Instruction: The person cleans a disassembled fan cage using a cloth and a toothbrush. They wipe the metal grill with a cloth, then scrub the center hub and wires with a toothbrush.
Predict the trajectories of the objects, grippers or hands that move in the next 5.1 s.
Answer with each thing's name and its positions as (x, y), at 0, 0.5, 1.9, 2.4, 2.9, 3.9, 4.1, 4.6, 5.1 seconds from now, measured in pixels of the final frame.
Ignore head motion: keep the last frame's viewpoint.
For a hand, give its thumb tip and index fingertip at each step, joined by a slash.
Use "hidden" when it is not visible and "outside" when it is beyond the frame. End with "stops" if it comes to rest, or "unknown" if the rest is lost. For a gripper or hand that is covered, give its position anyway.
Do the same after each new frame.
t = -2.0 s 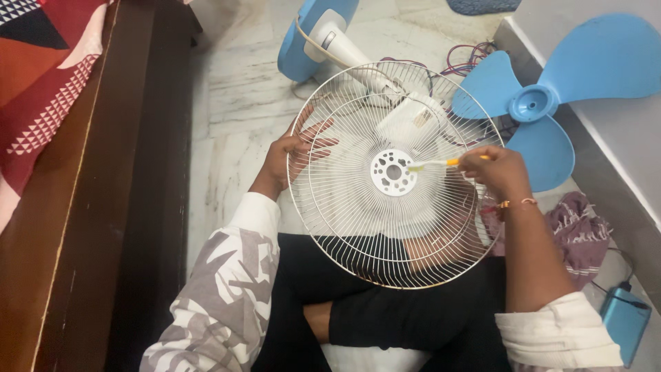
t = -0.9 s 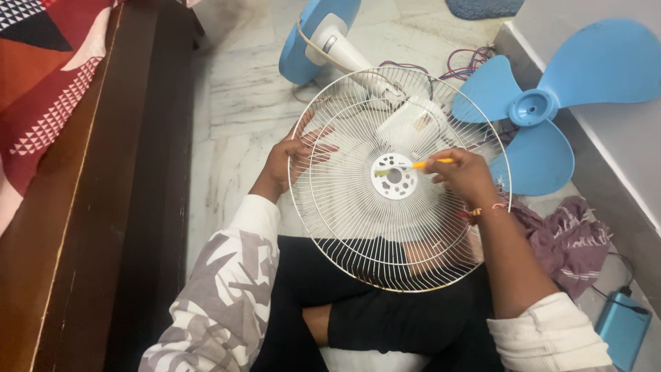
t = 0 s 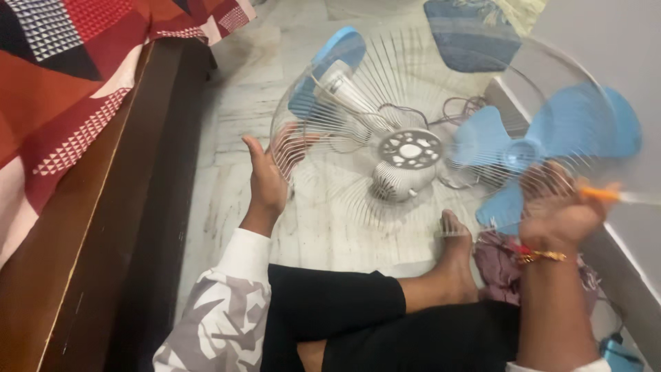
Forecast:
white wire fan grill: (411, 150) (408, 190) (390, 211) stops
orange and white toothbrush: (616, 196) (578, 213) (477, 170) (429, 192) (437, 193) (443, 199) (443, 190) (438, 188) (431, 188)
left hand: (255, 138)/(296, 125) (298, 152)/(326, 164) (314, 170)/(301, 194) (351, 184)/(341, 167) (368, 198)/(358, 175) unknown
right hand: (616, 187)/(565, 181) (608, 188)/(563, 197) (494, 173)/(488, 177) (441, 186)/(447, 188) (448, 189)/(450, 186) (455, 190)/(456, 190) (453, 185)/(455, 183) (446, 185)/(453, 180) (436, 188)/(445, 188)

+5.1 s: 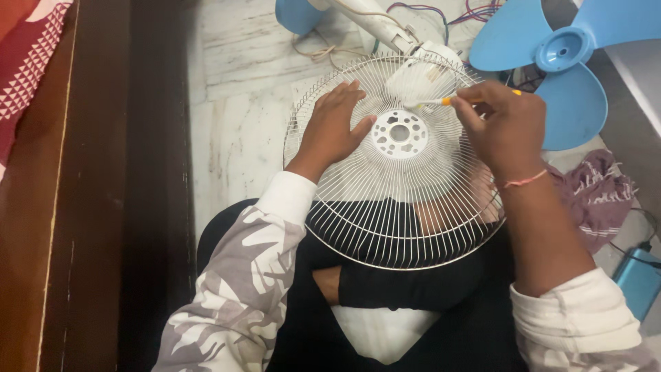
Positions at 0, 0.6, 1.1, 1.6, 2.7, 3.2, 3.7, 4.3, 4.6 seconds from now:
orange and white toothbrush: (447, 101) (450, 106) (455, 126) (450, 135) (442, 129) (396, 134) (415, 117) (425, 119) (425, 108)
left hand: (372, 120)/(362, 95) (371, 119)/(362, 94) (371, 119)/(362, 94) (373, 119)/(365, 94) (370, 118)/(363, 94) (370, 124)/(371, 100) stops
right hand: (453, 101)/(463, 100) (458, 101)/(466, 98) (465, 127)/(475, 124) (458, 144)/(461, 137) (458, 114)/(453, 123) (409, 127)/(403, 123) (431, 112)/(429, 106) (438, 111)/(436, 111) (435, 104)/(437, 104)

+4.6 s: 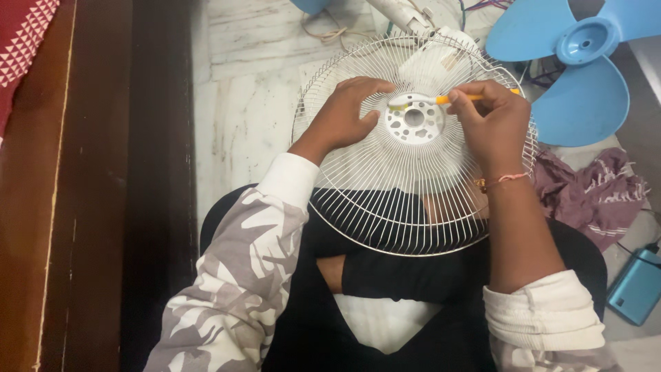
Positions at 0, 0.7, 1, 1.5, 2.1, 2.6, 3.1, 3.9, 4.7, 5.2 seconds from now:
orange and white toothbrush: (442, 99) (447, 105) (447, 104) (456, 99) (440, 117) (458, 94) (435, 116) (432, 90) (430, 101) (427, 103)
left hand: (376, 117)/(391, 89) (376, 117)/(391, 90) (377, 117)/(392, 90) (377, 117)/(392, 90) (378, 118)/(393, 91) (377, 118)/(393, 92) (377, 118)/(394, 92) (386, 117)/(394, 72) (389, 118)/(397, 86) (390, 119)/(396, 89)
right hand: (453, 96)/(455, 96) (454, 95)/(464, 101) (451, 95)/(464, 102) (460, 88)/(474, 98) (441, 104)/(456, 110) (462, 90)/(470, 92) (443, 106)/(451, 111) (436, 106)/(435, 86) (463, 88)/(468, 89) (431, 109)/(432, 98)

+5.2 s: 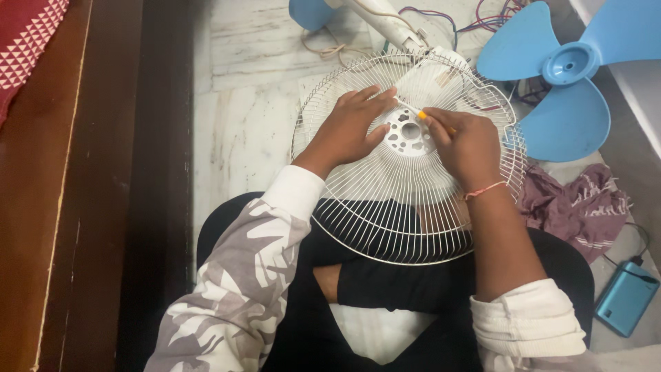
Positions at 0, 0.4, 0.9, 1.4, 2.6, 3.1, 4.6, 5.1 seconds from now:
orange and white toothbrush: (422, 116) (427, 112) (477, 101) (455, 114) (412, 114) (364, 137) (463, 105) (411, 119)
left hand: (387, 130)/(394, 102) (389, 130)/(392, 102) (388, 131)/(391, 105) (388, 132)/(390, 102) (358, 107)/(323, 78) (324, 96)/(305, 78) (314, 92)/(303, 101) (317, 94)/(319, 105)
right hand: (426, 121)/(428, 111) (435, 116)/(437, 107) (482, 106)/(486, 104) (461, 118)/(467, 117) (417, 130)/(414, 111) (372, 151)/(364, 133) (471, 117)/(471, 100) (415, 133)/(417, 116)

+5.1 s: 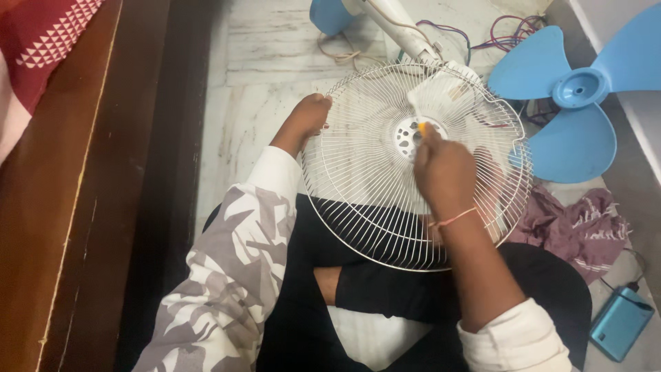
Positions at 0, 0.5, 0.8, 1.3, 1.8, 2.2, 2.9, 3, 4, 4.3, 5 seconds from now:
orange and white toothbrush: (422, 127) (350, 155) (353, 151) (389, 134) (371, 139) (347, 162) (358, 166) (363, 165) (367, 151) (374, 159) (382, 143)
left hand: (330, 98)/(331, 109) (334, 81)/(329, 106) (339, 86)/(322, 101) (334, 82)/(323, 108) (340, 84)/(318, 101) (338, 83)/(326, 110) (344, 94)/(319, 98) (348, 97)/(321, 100) (335, 97)/(333, 119) (334, 97)/(332, 119) (338, 96)/(333, 125)
right hand: (425, 141)/(428, 125) (358, 175)/(351, 151) (361, 172)/(354, 148) (392, 150)/(391, 130) (375, 157)/(374, 137) (355, 176)/(347, 157) (368, 176)/(366, 160) (372, 174)/(370, 158) (371, 162)/(376, 151) (386, 166)/(385, 155) (389, 153)/(394, 146)

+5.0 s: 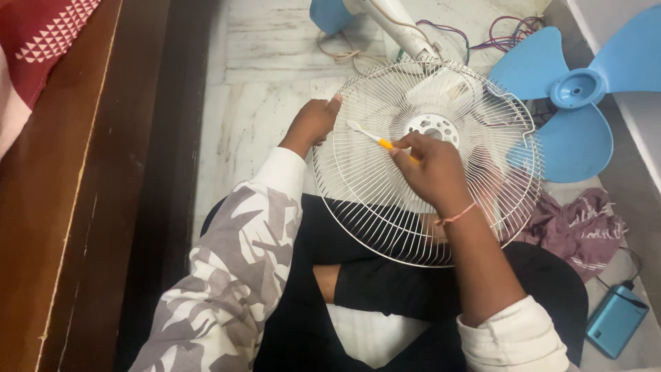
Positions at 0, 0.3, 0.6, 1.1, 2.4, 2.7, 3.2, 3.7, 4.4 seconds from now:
orange and white toothbrush: (384, 143) (362, 161) (376, 155) (445, 142) (422, 157) (453, 153) (459, 151) (407, 173) (378, 184)
right hand: (392, 152)/(396, 145) (371, 170)/(373, 162) (389, 161)/(389, 154) (474, 139)/(466, 138) (444, 163)/(442, 158) (481, 155)/(474, 148) (473, 146)/(487, 154) (413, 169)/(432, 173) (380, 179)/(399, 175)

